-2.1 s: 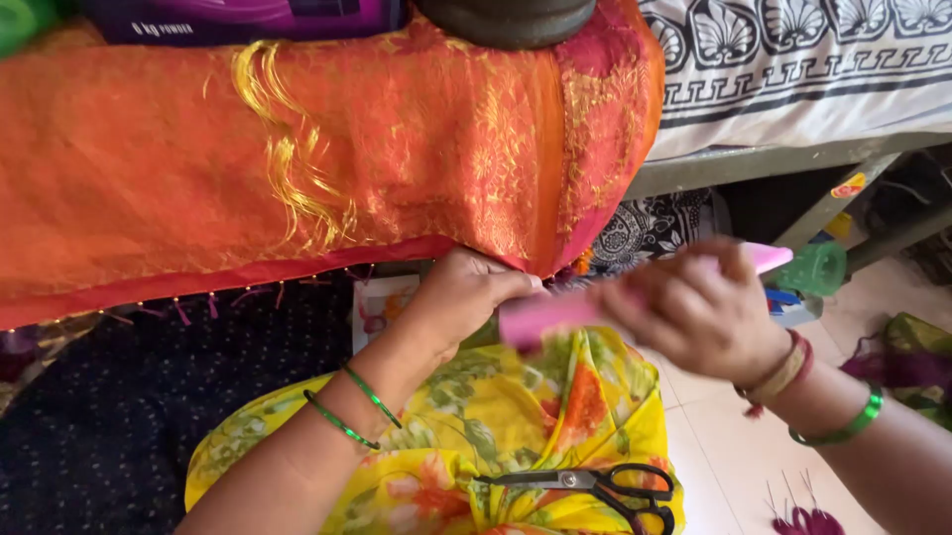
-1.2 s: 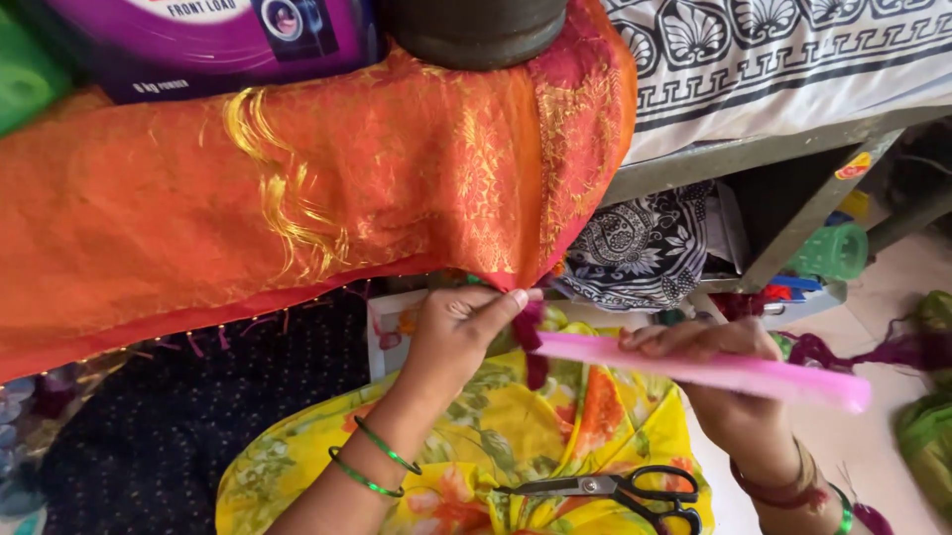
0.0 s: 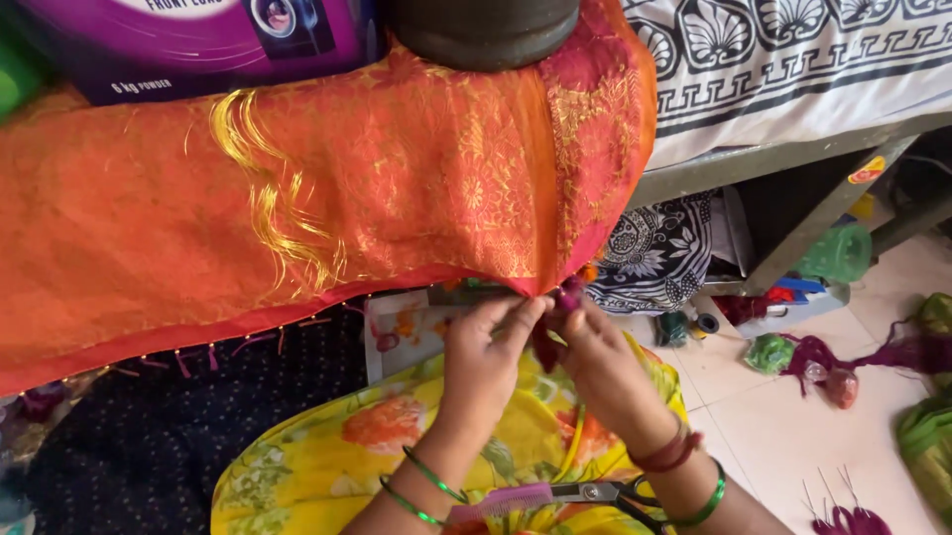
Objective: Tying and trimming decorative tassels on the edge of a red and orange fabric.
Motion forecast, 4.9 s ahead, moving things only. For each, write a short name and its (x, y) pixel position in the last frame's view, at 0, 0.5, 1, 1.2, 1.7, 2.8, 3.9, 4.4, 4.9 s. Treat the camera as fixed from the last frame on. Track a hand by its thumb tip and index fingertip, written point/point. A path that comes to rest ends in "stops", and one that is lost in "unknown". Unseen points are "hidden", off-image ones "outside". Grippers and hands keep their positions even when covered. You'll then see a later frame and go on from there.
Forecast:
maroon tassel thread bundle: (547, 339) (558, 337) (537, 319) (550, 329) (570, 339) hidden (556, 331) (535, 337) (549, 334)
gold tying thread: hidden hidden hidden hidden hidden (431, 276) (552, 346) (561, 350) (582, 344)
left hand: (537, 303)/(542, 304) (524, 311)/(528, 308) (549, 330)/(535, 323) (519, 308)/(513, 299) (551, 311)/(562, 306) (548, 300)/(547, 300) (545, 305)/(557, 301) (527, 309)/(541, 310) (543, 316)/(551, 324)
right hand: (576, 308)/(545, 297) (565, 321)/(552, 334) (548, 291)/(537, 300) (562, 301)/(549, 313) (576, 333)/(562, 339) (492, 289)/(456, 292) (567, 363)/(581, 351) (607, 407)/(600, 402) (636, 390)/(628, 376)

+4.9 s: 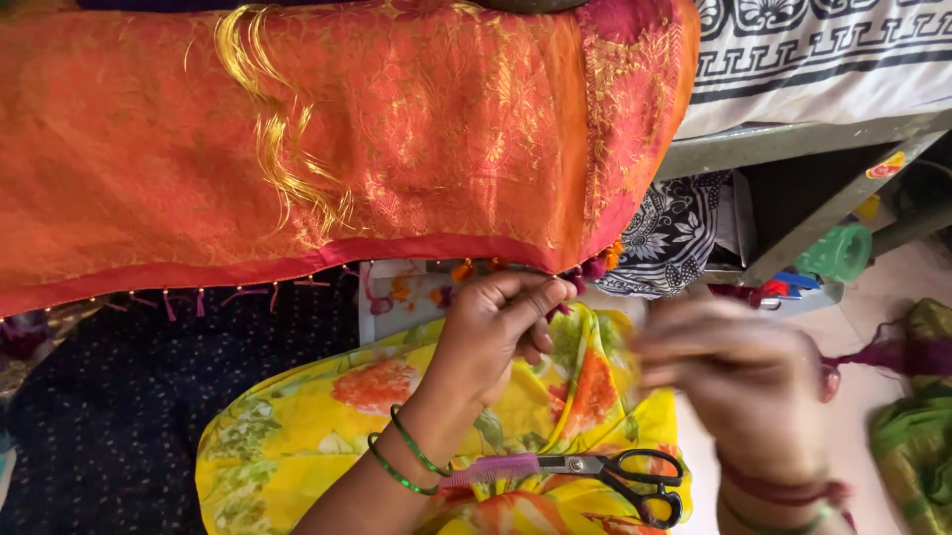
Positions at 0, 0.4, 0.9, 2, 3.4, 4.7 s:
maroon tassel thread bundle: (562, 308) (552, 307) hidden hidden hidden (527, 326)
gold tying thread: (598, 320) hidden hidden (498, 252) (505, 270) (559, 278)
left hand: (557, 288)/(564, 298) (547, 283)/(556, 295) (550, 280)/(558, 287) (509, 279)/(516, 264) (514, 297)/(512, 287) (549, 290)/(549, 285)
right hand: (653, 370)/(648, 355) (577, 390)/(553, 331) (551, 379)/(550, 312) (504, 243)/(483, 236) (526, 277)/(506, 260) (569, 268)/(568, 249)

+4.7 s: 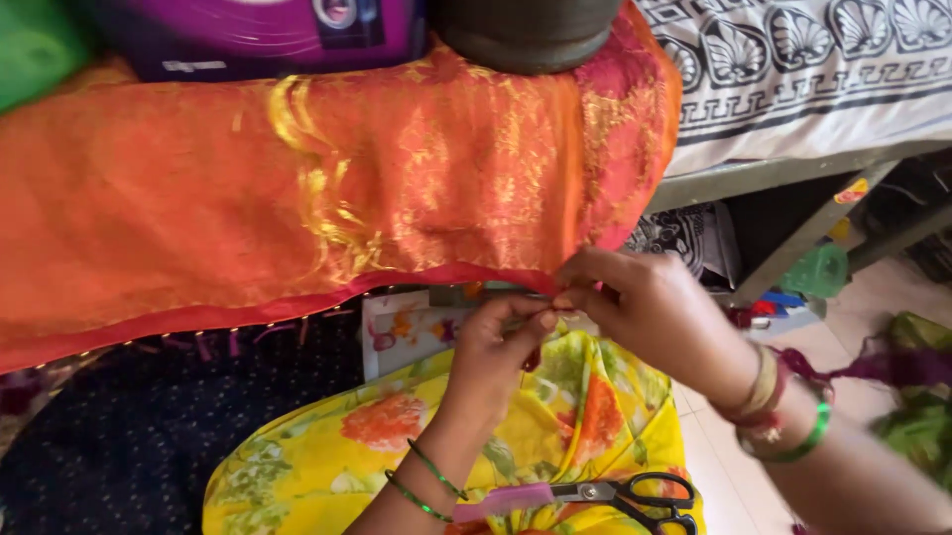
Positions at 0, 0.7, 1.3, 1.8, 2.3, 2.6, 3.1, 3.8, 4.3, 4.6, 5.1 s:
maroon tassel thread bundle: (531, 354) (547, 327) (543, 334) (550, 294) hidden hidden hidden hidden hidden (596, 303) (596, 303)
gold tying thread: (559, 308) (541, 298) (557, 299) (553, 300) (558, 313) (560, 308) (547, 305) (560, 313) (578, 321) (571, 309) (569, 295)
left hand: (551, 319)/(550, 314) (527, 293)/(522, 301) (549, 309)/(554, 319) (554, 315)/(548, 313) (546, 320)/(551, 307) (555, 321)/(550, 311) (547, 320)/(540, 321) (559, 344)/(558, 332) (555, 321)/(573, 279) (554, 319)/(548, 307) (548, 292)/(539, 296)
right hand: (568, 298)/(566, 280) (564, 301)/(556, 301) (564, 302)/(560, 303) (563, 298)/(561, 291) (579, 321)/(575, 311) (578, 312)/(563, 286) (565, 304)/(558, 291) (580, 301)/(585, 291) (590, 329)/(586, 323) (589, 323)/(591, 312) (617, 320)/(586, 308)

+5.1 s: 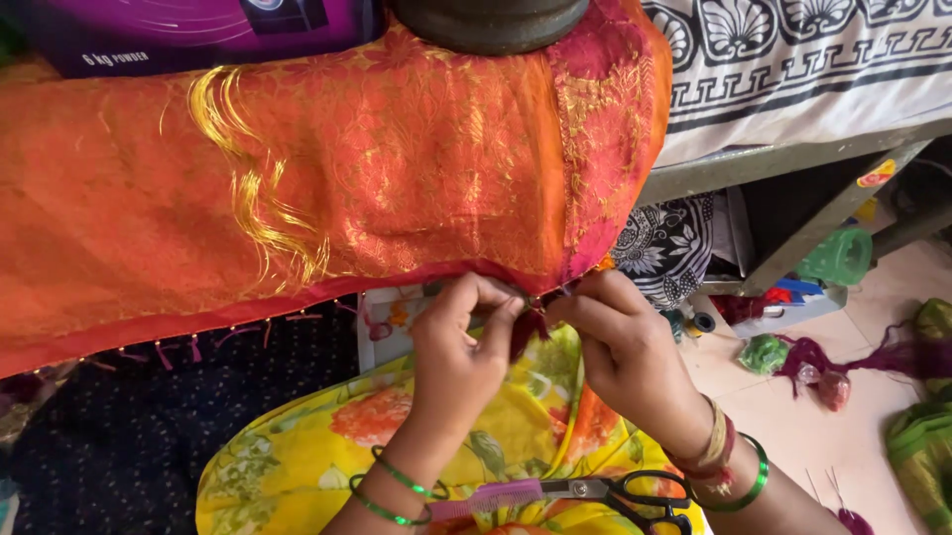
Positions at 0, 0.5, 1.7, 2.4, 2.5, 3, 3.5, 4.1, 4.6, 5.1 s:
black-handled scissors: (595, 487) (595, 487) (595, 487) (595, 487) (595, 487) (595, 487) (593, 487) (652, 448) (613, 367) (661, 345)
maroon tassel thread bundle: (527, 330) (527, 330) (527, 330) (527, 330) (527, 330) (527, 330) (527, 330) (481, 287) (470, 301) (494, 292)
gold tying thread: (535, 305) (550, 320) (534, 320) (545, 323) (545, 324) (535, 335) (516, 298) (501, 275) (494, 287) hidden
left hand: (514, 300)/(504, 306) (540, 332)/(537, 320) (532, 337)/(521, 333) (509, 319)/(498, 322) (508, 314)/(500, 322) (527, 347)/(525, 348) (513, 318)/(506, 317) (501, 284)/(492, 286) (483, 298)/(480, 300) (512, 261)/(518, 257)
right hand: (589, 330)/(552, 320) (566, 350)/(561, 340) (548, 337)/(548, 321) (584, 337)/(581, 336) (585, 335)/(579, 334) (542, 366)/(540, 362) (655, 525)/(632, 490) (672, 533)/(663, 502) (653, 447)/(665, 439) (698, 424)/(717, 403)

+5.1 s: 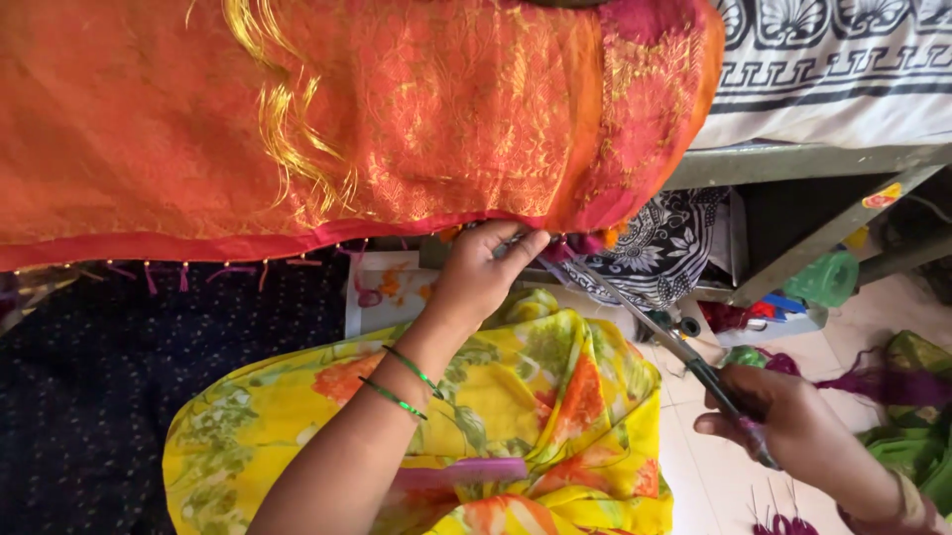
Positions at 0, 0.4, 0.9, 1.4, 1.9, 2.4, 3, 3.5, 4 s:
black-handled scissors: (672, 342) (659, 315) (622, 281) (617, 285) (645, 376) (577, 398) stops
maroon tassel thread bundle: (550, 256) (520, 294) (522, 286) (521, 286) (498, 284) (516, 323) (478, 329) (470, 291) (549, 293)
left hand: (544, 239)/(548, 237) (527, 270)/(538, 267) (524, 272)/(541, 277) (524, 273)/(535, 278) (496, 285)/(509, 290) (519, 330)/(536, 337) (489, 344)/(501, 338) (471, 327)/(482, 318) (554, 267)/(566, 256)
right hand: (698, 422)/(718, 405) (695, 400)/(717, 351) (655, 365)/(677, 301) (643, 366)/(667, 309) (664, 437)/(689, 409) (541, 375)/(514, 356) (557, 275)/(556, 273) (506, 296)/(486, 294) (582, 301)/(581, 288)

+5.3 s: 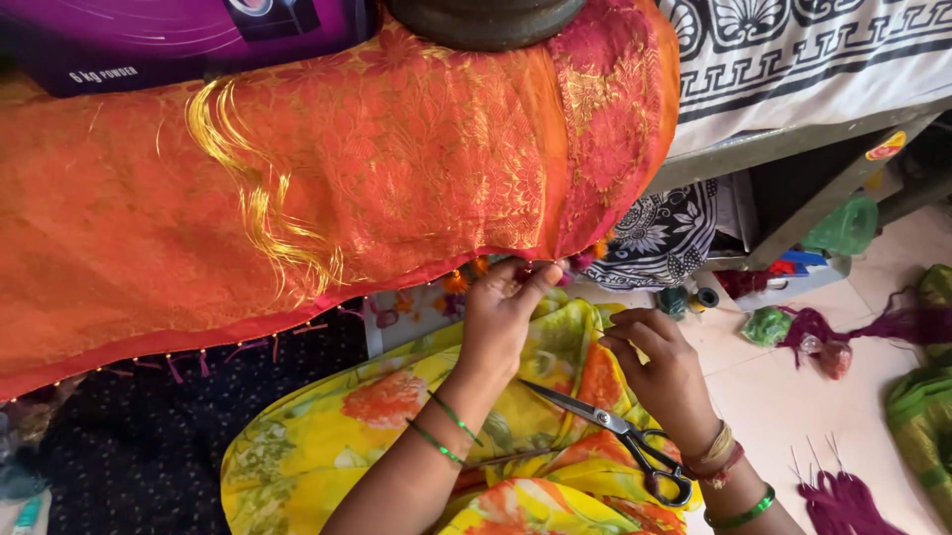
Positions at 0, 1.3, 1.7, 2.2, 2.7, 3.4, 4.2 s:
maroon tassel thread bundle: (528, 273) hidden hidden hidden hidden (521, 345) (532, 351)
left hand: (554, 272)/(557, 263) (500, 298)/(504, 294) (516, 318)/(519, 304) (513, 323)/(515, 313) (518, 327)/(523, 322) (500, 317)/(510, 288) (515, 289)/(538, 305)
right hand: (607, 341)/(614, 332) (555, 333)/(544, 307) (563, 307)/(539, 290) (559, 301)/(539, 288) (553, 307)/(540, 295) (572, 314)/(562, 304) (590, 302)/(574, 308)

